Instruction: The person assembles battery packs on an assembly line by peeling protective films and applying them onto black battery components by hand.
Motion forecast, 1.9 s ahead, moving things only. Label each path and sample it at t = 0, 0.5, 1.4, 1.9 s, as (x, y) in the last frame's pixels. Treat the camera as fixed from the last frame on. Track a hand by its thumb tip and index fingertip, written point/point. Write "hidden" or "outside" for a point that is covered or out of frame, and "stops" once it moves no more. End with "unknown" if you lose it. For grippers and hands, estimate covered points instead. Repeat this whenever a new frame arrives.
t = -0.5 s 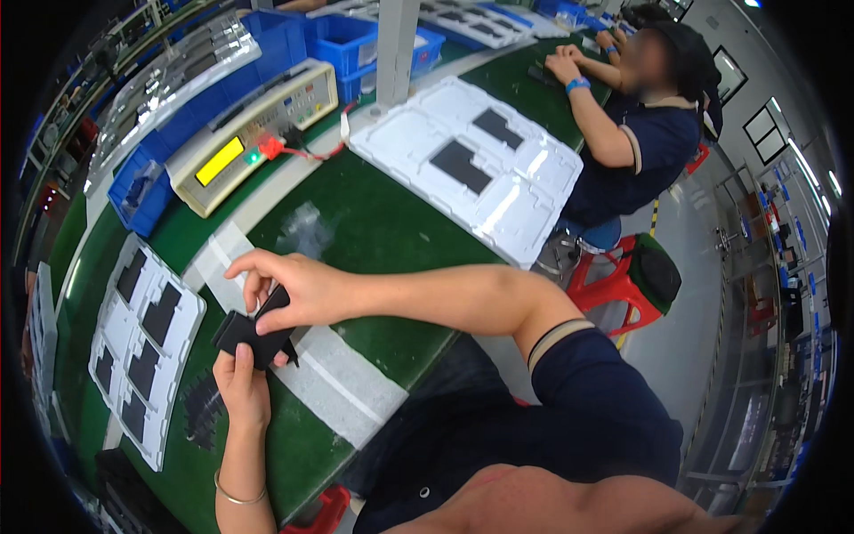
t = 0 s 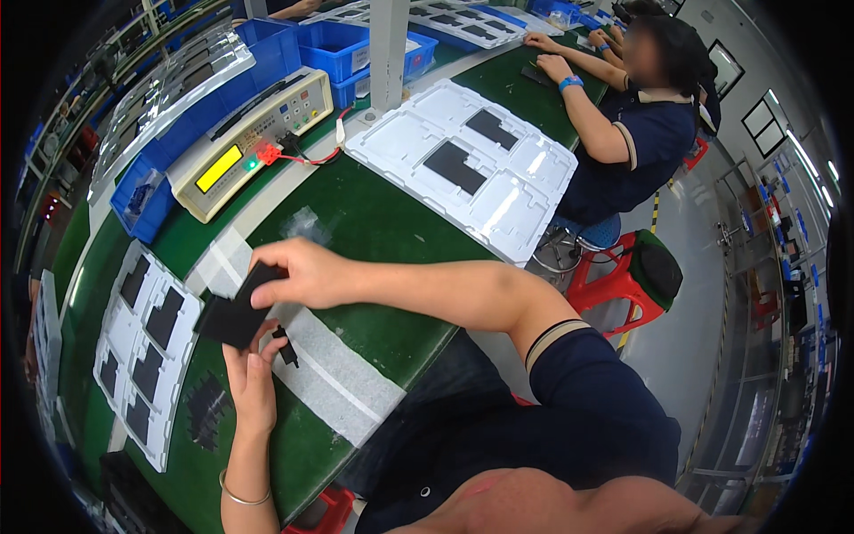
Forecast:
black L-shaped battery: (239, 312) (252, 276) (287, 298) (333, 326)
left hand: (249, 353)/(232, 304) (266, 372)/(273, 369) (296, 408)/(300, 382) (309, 413)/(299, 386)
right hand: (257, 302)/(258, 288) (261, 268)/(268, 259) (300, 283)/(300, 267) (378, 359)/(345, 340)

